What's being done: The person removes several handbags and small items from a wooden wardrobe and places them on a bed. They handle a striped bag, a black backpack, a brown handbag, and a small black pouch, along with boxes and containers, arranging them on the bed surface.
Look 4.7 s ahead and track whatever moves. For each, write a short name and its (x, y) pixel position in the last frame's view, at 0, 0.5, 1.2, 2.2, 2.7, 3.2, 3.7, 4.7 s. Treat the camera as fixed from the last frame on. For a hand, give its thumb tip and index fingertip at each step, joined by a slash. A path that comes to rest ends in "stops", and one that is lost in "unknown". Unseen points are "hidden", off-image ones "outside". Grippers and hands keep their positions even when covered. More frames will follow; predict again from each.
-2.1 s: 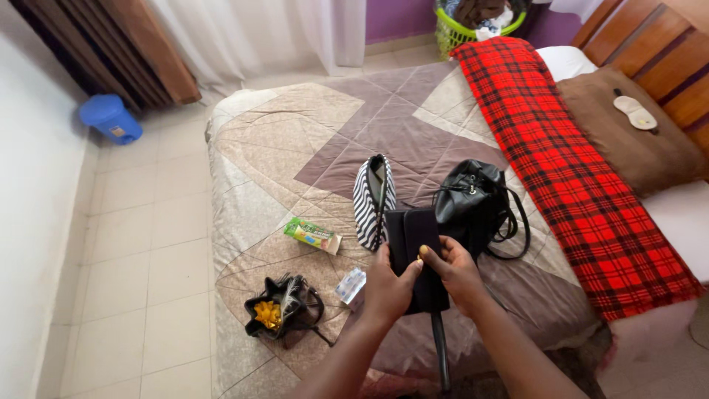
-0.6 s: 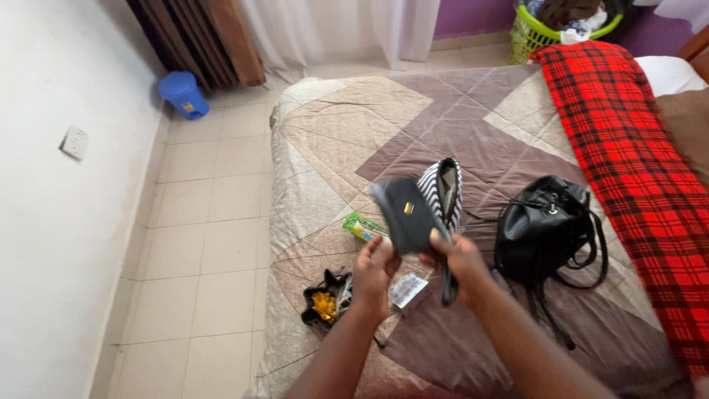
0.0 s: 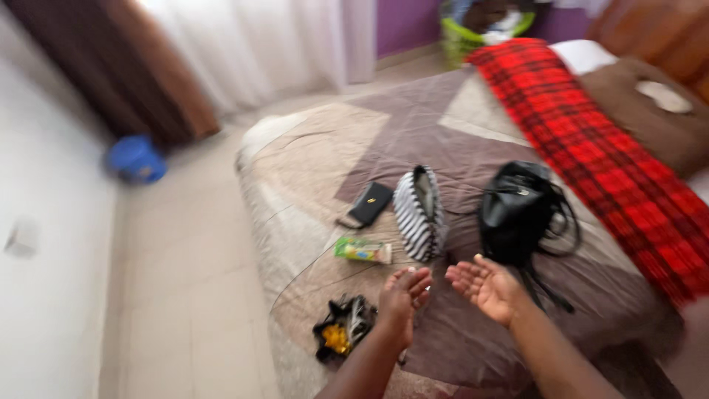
left hand: (413, 270)/(415, 269) outside unknown
right hand: (480, 256)/(461, 265) outside unknown

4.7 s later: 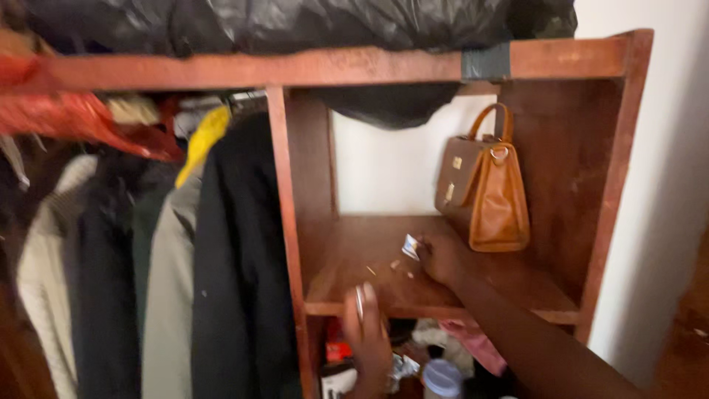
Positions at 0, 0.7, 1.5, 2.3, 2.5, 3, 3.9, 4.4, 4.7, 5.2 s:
small white packet: (411, 246) (393, 250) (380, 248) (326, 356) outside outside hidden hidden hidden hidden
tiny stick and scraps: (371, 269) (371, 269) (368, 259) outside outside hidden hidden hidden hidden hidden
left hand: (368, 294)/(375, 296) (370, 299)/(390, 294) (339, 316)/(371, 301) (295, 390)/(322, 373) outside unknown
right hand: (414, 243)/(409, 240) (398, 250)/(391, 251) (388, 250)/(385, 247) (338, 366)/(333, 360) outside outside unknown

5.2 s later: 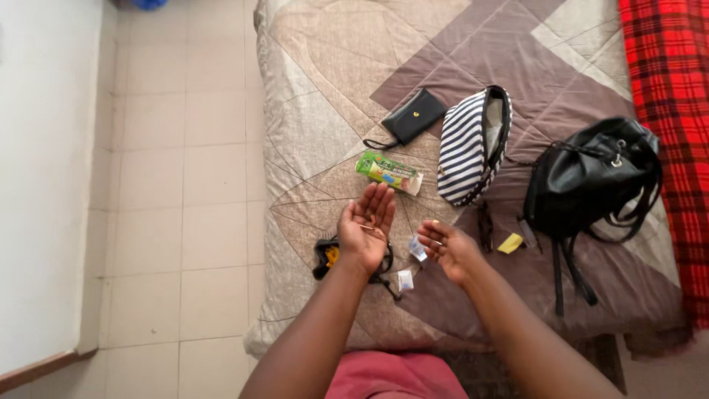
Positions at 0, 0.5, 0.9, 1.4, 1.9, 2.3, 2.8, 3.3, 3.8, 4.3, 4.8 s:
tiny stick and scraps: (369, 227) (333, 212) (332, 187) (367, 177) hidden hidden hidden hidden hidden hidden hidden
green snack wrapper: (389, 173) (386, 162) (397, 172) (401, 176) (390, 170) (390, 163) (378, 166) (387, 167) (376, 163) stops
left hand: (352, 206)/(375, 190) (316, 190)/(332, 193) (310, 168)/(322, 167) (340, 152)/(359, 151) (321, 161)/(353, 152) (320, 154)/(359, 139) (315, 149)/(332, 135) (296, 168)/(307, 168) (316, 175)/(351, 154) outside/(160, 351) outside
right hand: (440, 231)/(428, 232) (402, 179)/(403, 185) (419, 182)/(420, 190) (420, 177)/(418, 183) (425, 171)/(416, 173) (425, 172)/(417, 173) (411, 173)/(405, 175) (417, 168)/(415, 172) (414, 180)/(411, 174) (237, 246)/(220, 243) outside

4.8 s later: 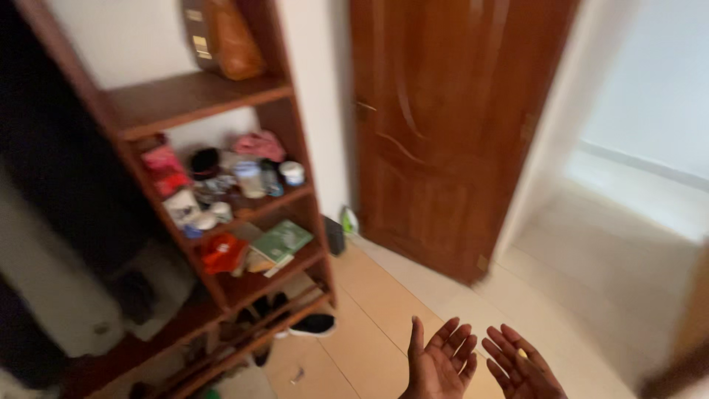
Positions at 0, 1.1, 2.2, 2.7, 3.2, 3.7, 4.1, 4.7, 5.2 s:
brown leather handbag: (222, 39) (222, 39) (104, 17) (139, 60) (199, 226) outside outside hidden hidden
left hand: (415, 317)/(456, 323) (140, 89)/(125, 84) (132, 81)/(89, 71) (88, 160)/(30, 141) (227, 307)/(89, 371) outside outside unknown
right hand: (521, 351)/(508, 330) (155, 69)/(156, 55) (108, 14)/(135, 3) (166, 71)/(159, 60) (130, 219)/(91, 234) outside outside unknown

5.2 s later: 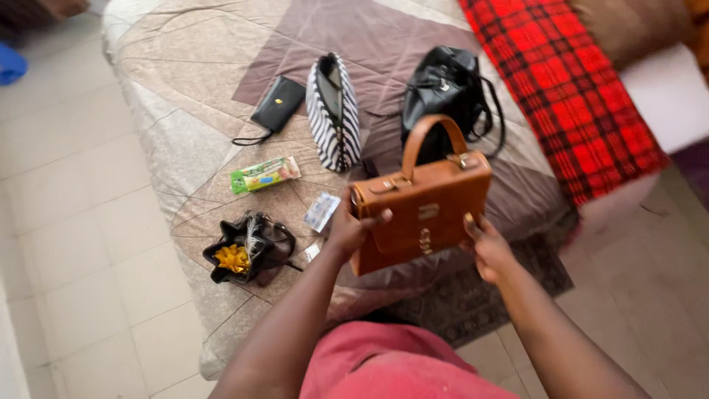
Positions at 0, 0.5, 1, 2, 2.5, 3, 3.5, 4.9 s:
brown leather handbag: (421, 214) (428, 211) (416, 205) (423, 221) (436, 234) (425, 229) (448, 163) (384, 76)
left hand: (388, 217)/(367, 188) (396, 236)/(396, 189) (401, 185)/(390, 183) (382, 180)/(369, 192) (390, 226)/(401, 223) (397, 253)/(385, 210) (384, 147)/(384, 109) (355, 112)/(350, 99)
right hand: (469, 217)/(464, 212) (456, 223)/(456, 228) (491, 153)/(476, 157) (447, 270)/(434, 254) (499, 202)/(476, 205) (453, 234)/(453, 182) (468, 171)/(499, 123) (382, 91)/(403, 84)

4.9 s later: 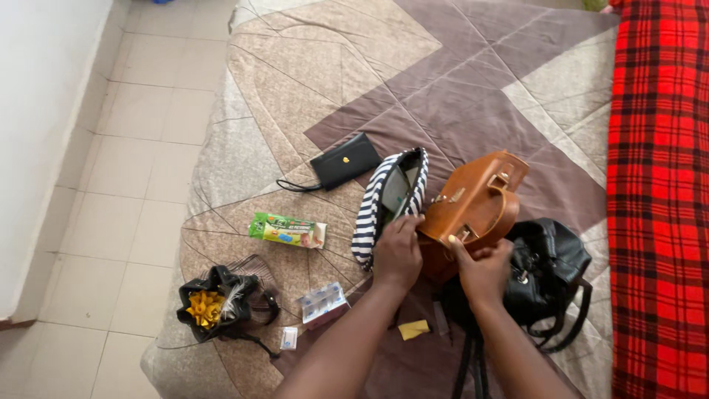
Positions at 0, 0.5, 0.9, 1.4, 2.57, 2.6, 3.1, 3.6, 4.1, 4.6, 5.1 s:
left hand: (412, 238)/(416, 218) (357, 248)/(361, 239) (371, 285)/(368, 245) (392, 266)/(385, 242) unknown
right hand: (457, 238)/(488, 244) (405, 251)/(407, 240) (399, 270)/(404, 242) (386, 272)/(381, 242) unknown

